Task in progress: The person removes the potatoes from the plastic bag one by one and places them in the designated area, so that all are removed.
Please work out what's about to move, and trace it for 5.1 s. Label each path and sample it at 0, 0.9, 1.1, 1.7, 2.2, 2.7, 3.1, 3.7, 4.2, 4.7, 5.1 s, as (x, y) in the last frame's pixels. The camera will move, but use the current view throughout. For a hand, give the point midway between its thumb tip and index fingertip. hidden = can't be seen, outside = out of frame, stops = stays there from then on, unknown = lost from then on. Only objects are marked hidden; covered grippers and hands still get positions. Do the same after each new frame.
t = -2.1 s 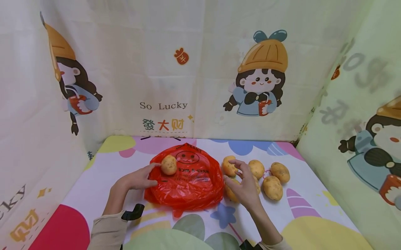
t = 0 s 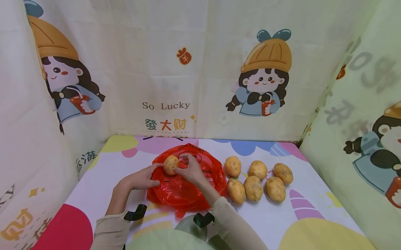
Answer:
yellow potato: (171, 165) (172, 165) (172, 165) (173, 165) (175, 167) (176, 170) (180, 174) (192, 174) (203, 174) (213, 174) (223, 174)
right hand: (175, 165) (171, 165) (170, 165) (171, 165) (175, 167) (176, 172) (180, 176) (194, 177) (205, 177) (215, 177) (225, 177)

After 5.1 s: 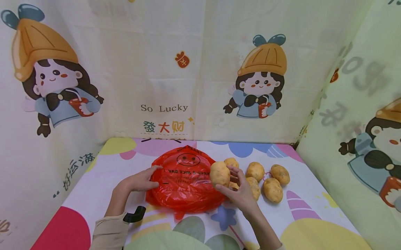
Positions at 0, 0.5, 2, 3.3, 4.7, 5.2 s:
yellow potato: (220, 174) (232, 176) (264, 181) (294, 189) (293, 194) (293, 194)
left hand: (160, 180) (159, 180) (159, 179) (160, 179) (159, 178) (154, 164)
right hand: (222, 177) (234, 177) (269, 184) (301, 192) (299, 193) (294, 184)

